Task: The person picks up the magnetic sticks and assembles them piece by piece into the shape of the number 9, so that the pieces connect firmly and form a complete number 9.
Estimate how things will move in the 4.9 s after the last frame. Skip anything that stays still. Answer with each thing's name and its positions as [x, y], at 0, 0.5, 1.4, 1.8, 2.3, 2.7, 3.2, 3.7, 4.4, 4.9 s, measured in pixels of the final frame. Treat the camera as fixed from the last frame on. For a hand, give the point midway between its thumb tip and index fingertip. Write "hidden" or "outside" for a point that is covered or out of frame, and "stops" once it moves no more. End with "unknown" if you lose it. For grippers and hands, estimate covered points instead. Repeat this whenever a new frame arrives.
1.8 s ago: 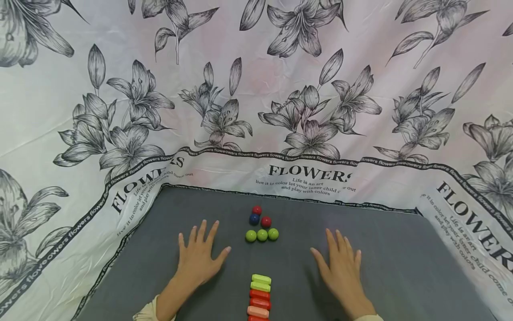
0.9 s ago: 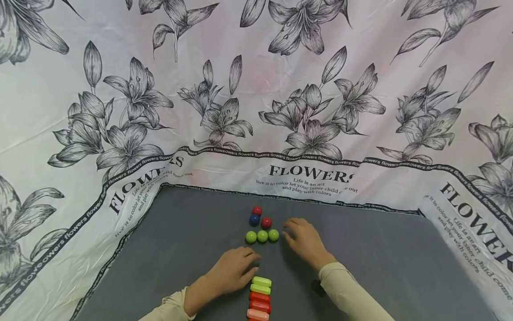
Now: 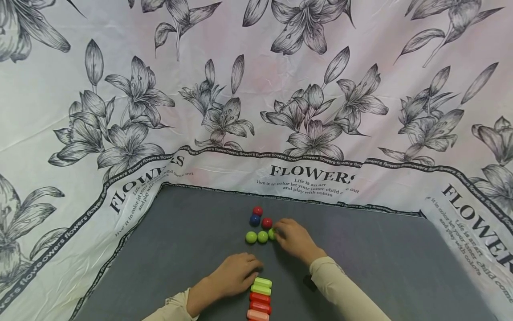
green magnetic ball: [273, 235] [274, 235] [294, 245] [287, 256] [283, 263] [280, 266] stops
lime green magnetic stick: [263, 283] [263, 283] [263, 273] [263, 271] [262, 265] [263, 264] stops
right hand: [277, 231] [273, 235] [291, 245] [284, 255] [279, 263] [276, 267] stops

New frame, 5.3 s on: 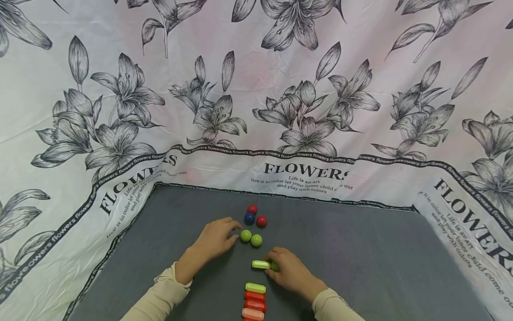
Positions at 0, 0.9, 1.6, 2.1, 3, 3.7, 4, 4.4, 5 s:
green magnetic ball: [245, 235] [245, 235] [246, 235] [247, 236] [242, 239] [239, 247] [240, 249] [243, 253] [244, 255]
left hand: [245, 233] [245, 226] [250, 232] [252, 235] [248, 238] [245, 247] [246, 249] [249, 253] [250, 255]

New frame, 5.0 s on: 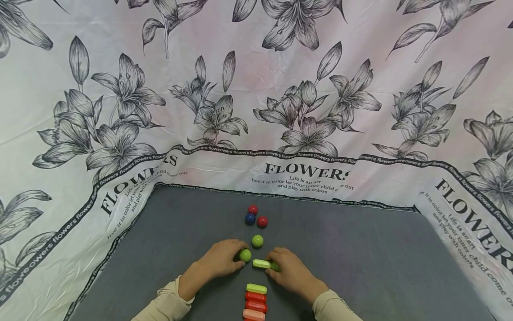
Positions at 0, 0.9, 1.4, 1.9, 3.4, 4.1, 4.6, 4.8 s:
left hand: [251, 256] [253, 259] [254, 261] [255, 258] [268, 278] [268, 280] [270, 283] [270, 284]

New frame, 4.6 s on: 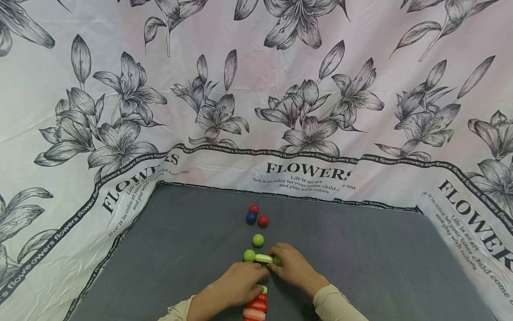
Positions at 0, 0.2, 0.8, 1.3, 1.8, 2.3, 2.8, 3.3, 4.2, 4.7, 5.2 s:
lime green magnetic stick: [261, 290] [261, 288] [259, 285] [259, 281] [256, 275] [251, 270] [247, 264] stops
left hand: [270, 283] [270, 284] [268, 283] [266, 281] [264, 272] [259, 265] [255, 257] stops

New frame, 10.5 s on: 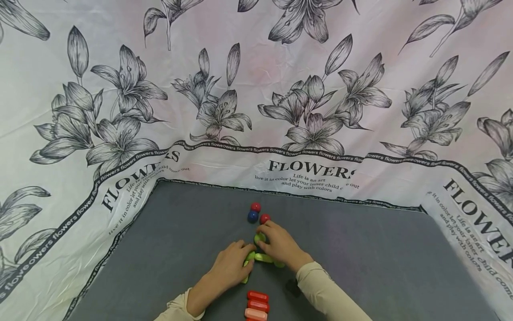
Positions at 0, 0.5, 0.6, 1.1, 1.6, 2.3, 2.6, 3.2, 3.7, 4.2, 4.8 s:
green magnetic ball: [260, 239] [260, 240] [260, 240] [260, 241] [260, 241] [262, 241] [259, 248] [258, 257] [255, 269] [252, 282] [247, 289]
right hand: [260, 237] [260, 239] [260, 239] [260, 241] [259, 241] [261, 240] [259, 246] [257, 256] [255, 266] [249, 279] [246, 286]

